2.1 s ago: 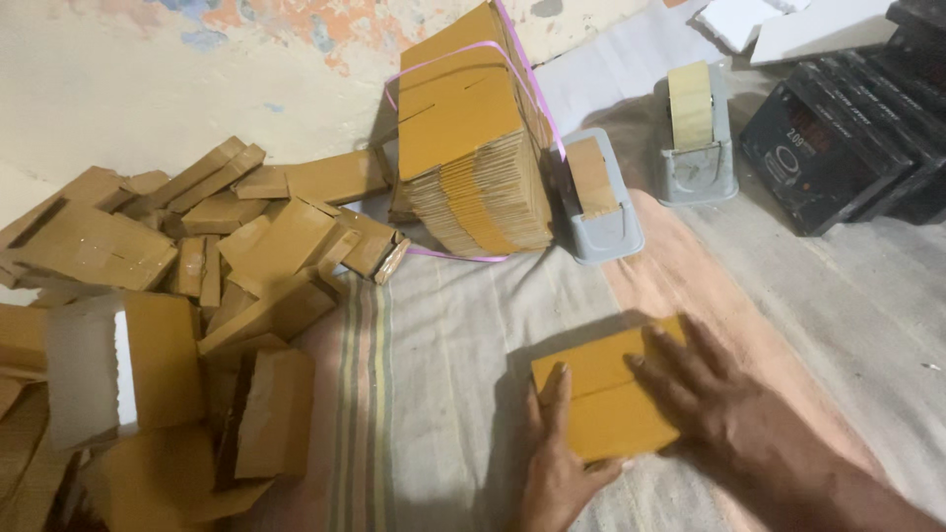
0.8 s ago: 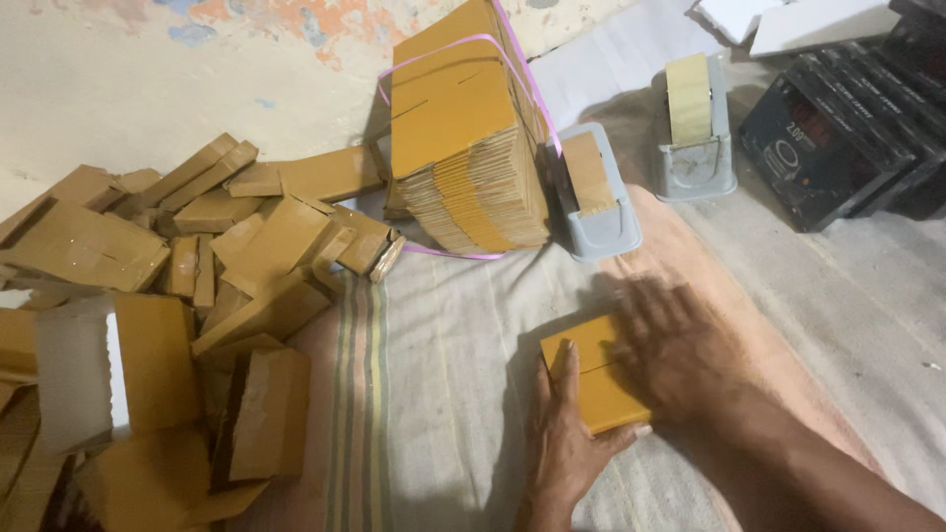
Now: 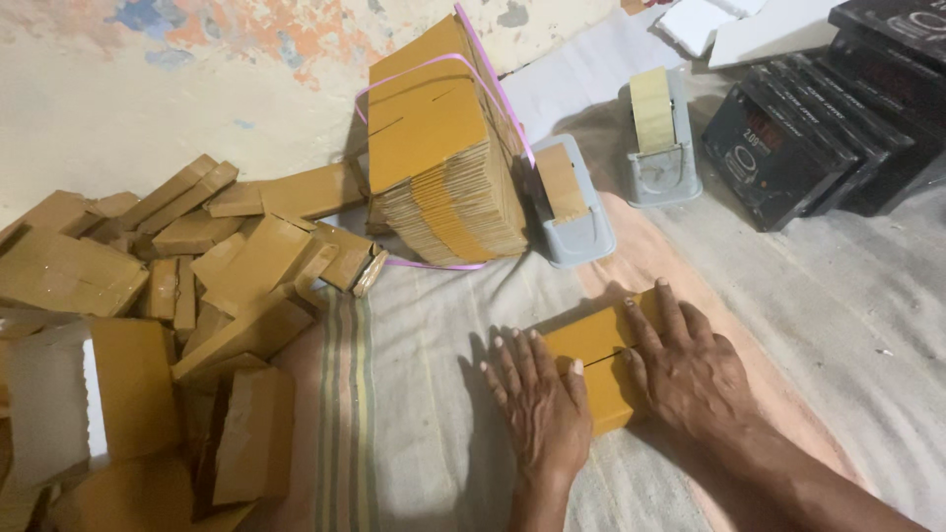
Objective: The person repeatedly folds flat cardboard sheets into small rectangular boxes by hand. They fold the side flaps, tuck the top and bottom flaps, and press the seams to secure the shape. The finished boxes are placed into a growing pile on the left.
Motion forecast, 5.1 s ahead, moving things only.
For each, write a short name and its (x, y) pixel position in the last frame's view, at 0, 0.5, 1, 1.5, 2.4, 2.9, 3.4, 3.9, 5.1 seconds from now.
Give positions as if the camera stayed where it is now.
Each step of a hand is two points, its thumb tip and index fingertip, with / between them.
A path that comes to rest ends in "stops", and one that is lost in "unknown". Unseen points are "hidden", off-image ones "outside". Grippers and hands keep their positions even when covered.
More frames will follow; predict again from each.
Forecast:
left hand: (575, 364)/(528, 331) (591, 341)/(568, 314) (580, 338)/(563, 325) (587, 343)/(558, 336) (569, 342)/(558, 329) (599, 314)/(594, 324) (545, 344)/(536, 345) (581, 339)/(567, 333) (570, 340)/(556, 331)
right hand: (627, 359)/(632, 295) (612, 340)/(638, 299) (611, 334)/(623, 286) (615, 340)/(630, 301) (638, 325)/(628, 290) (620, 333)/(629, 298) (618, 333)/(630, 294) (633, 329)/(631, 297) (591, 336)/(622, 286)

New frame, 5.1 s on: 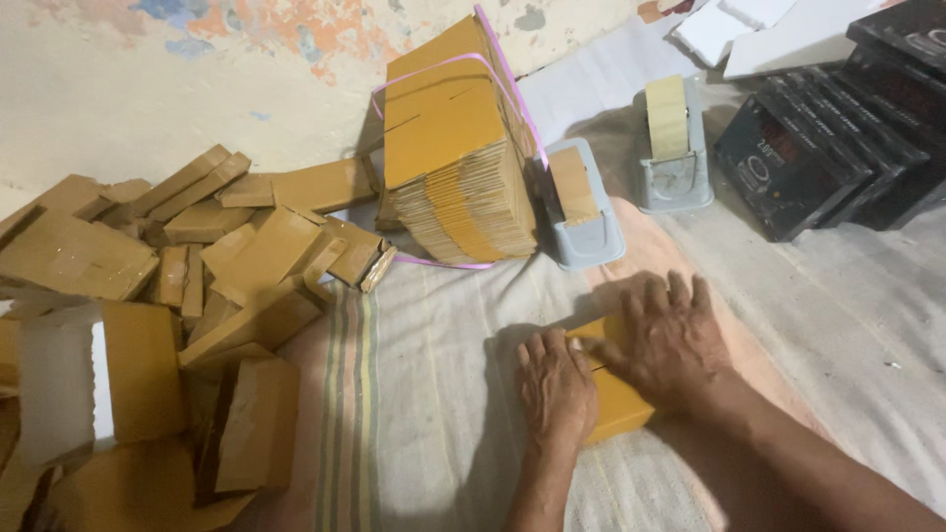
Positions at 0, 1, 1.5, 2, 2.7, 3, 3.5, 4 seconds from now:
left hand: (575, 342)/(561, 334) (574, 344)/(560, 335) (581, 340)/(566, 343) (588, 325)/(575, 326) (611, 440)/(572, 347) (607, 432)/(564, 349) (575, 372)/(534, 331) (581, 371)/(528, 343)
right hand: (597, 339)/(630, 291) (604, 337)/(639, 315) (644, 333)/(643, 298) (624, 332)/(646, 304) (626, 367)/(614, 332) (628, 407)/(631, 327) (636, 332)/(645, 288) (645, 338)/(661, 297)

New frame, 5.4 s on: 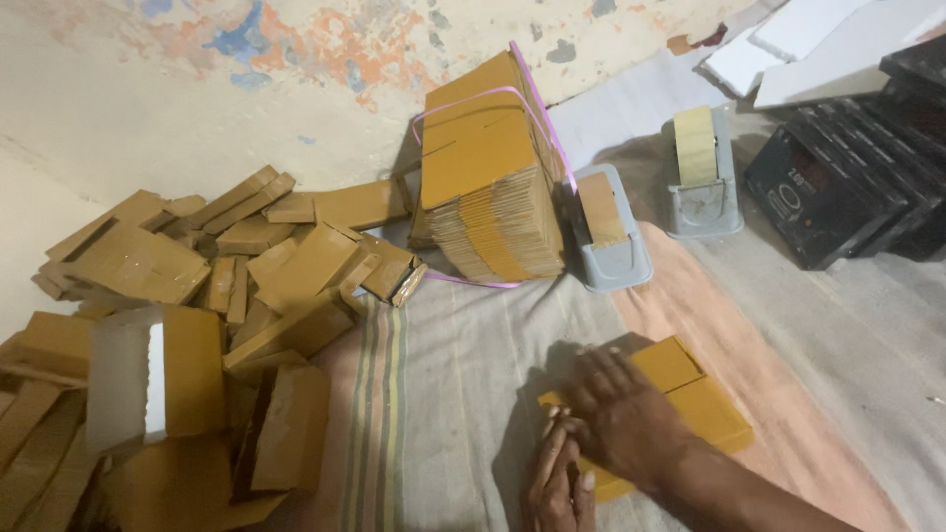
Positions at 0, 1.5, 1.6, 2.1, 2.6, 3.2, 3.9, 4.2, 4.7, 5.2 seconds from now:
left hand: (578, 459)/(574, 429) (610, 396)/(583, 370) (604, 391)/(584, 366) (610, 391)/(583, 378) (598, 393)/(585, 375) (598, 394)/(584, 377) (644, 495)/(587, 406) (661, 494)/(602, 397) (668, 469)/(606, 395) (641, 485)/(591, 409)
right hand: (572, 428)/(568, 383) (654, 390)/(661, 338) (671, 380)/(657, 335) (638, 391)/(668, 345) (663, 378)/(657, 336) (652, 383)/(663, 339) (659, 485)/(653, 374) (658, 489)/(619, 402) (666, 476)/(638, 389) (678, 474)/(657, 390)

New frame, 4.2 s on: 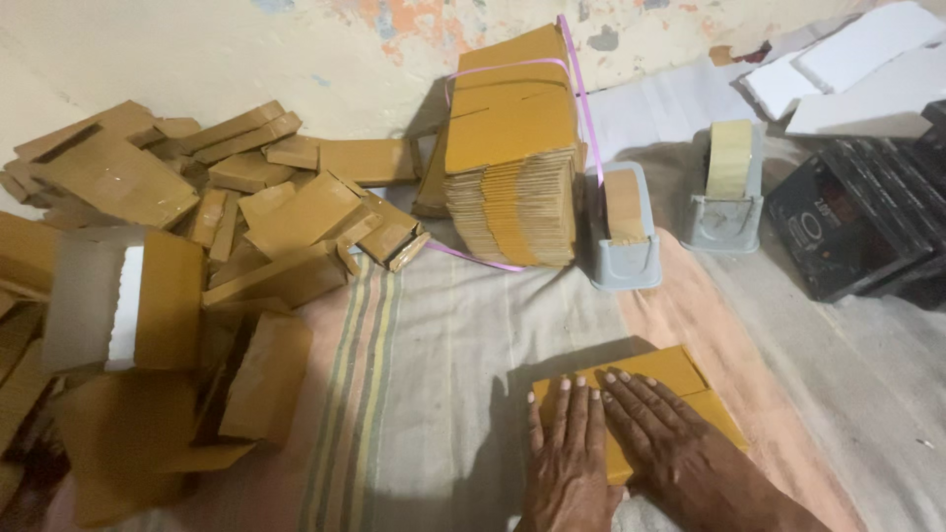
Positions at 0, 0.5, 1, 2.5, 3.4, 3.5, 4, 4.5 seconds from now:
small yellow-brown cardboard box: (636, 415) (631, 409) (623, 411) (631, 418) (529, 339) (293, 379) hidden hidden
left hand: (630, 496)/(587, 394) (642, 473)/(593, 393) (611, 485)/(574, 405) (594, 384)/(565, 360) (512, 405)/(506, 378) (508, 388)/(513, 374) (408, 197)/(423, 209) (434, 149)/(445, 174)
right hand: (630, 492)/(607, 402) (641, 480)/(629, 393) (654, 481)/(650, 396) (641, 374)/(668, 322) (577, 377)/(585, 328) (471, 398)/(471, 337) (543, 284)/(544, 244) (549, 169)/(559, 152)

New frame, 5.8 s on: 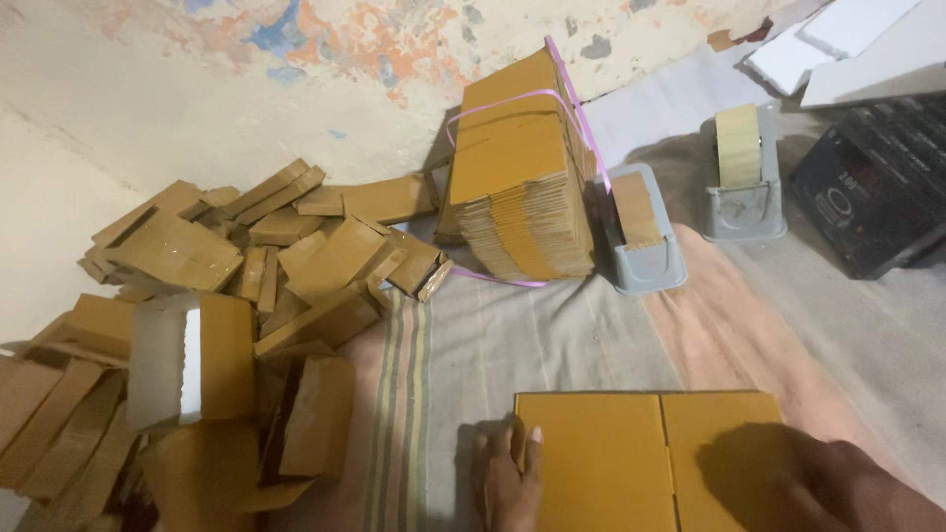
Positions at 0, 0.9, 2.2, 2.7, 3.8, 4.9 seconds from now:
yellow-brown foldable cardboard box blank: (658, 465) (652, 417) (649, 415) (641, 388) (650, 385) (671, 379)
left hand: (535, 429)/(504, 425) (510, 405)/(483, 411) (549, 416)/(498, 387) (577, 411)/(501, 372) (595, 407)/(555, 360) (625, 433)/(623, 375)
right hand: (788, 451)/(800, 418) (823, 396)/(790, 367) (750, 397)/(716, 379) (683, 321)/(672, 308) (692, 367)/(667, 303) (756, 410)/(756, 348)

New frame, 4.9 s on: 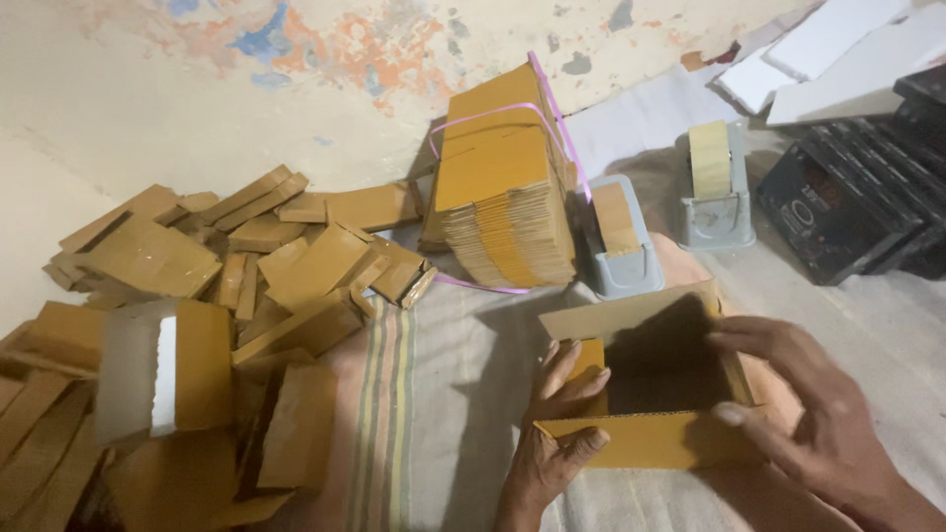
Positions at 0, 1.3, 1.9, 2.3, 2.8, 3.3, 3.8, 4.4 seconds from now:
left hand: (607, 434)/(605, 379) (609, 394)/(538, 293) (640, 399)/(581, 343) (611, 403)/(583, 345) (632, 413)/(573, 346) (632, 336)/(618, 344) (617, 329)/(596, 337) (600, 341)/(586, 346)
right hand: (730, 410)/(729, 351) (688, 374)/(716, 280) (668, 378)/(696, 337) (614, 398)/(607, 327) (635, 375)/(648, 308) (652, 374)/(652, 313) (648, 375)/(651, 316) (611, 383)/(606, 329)

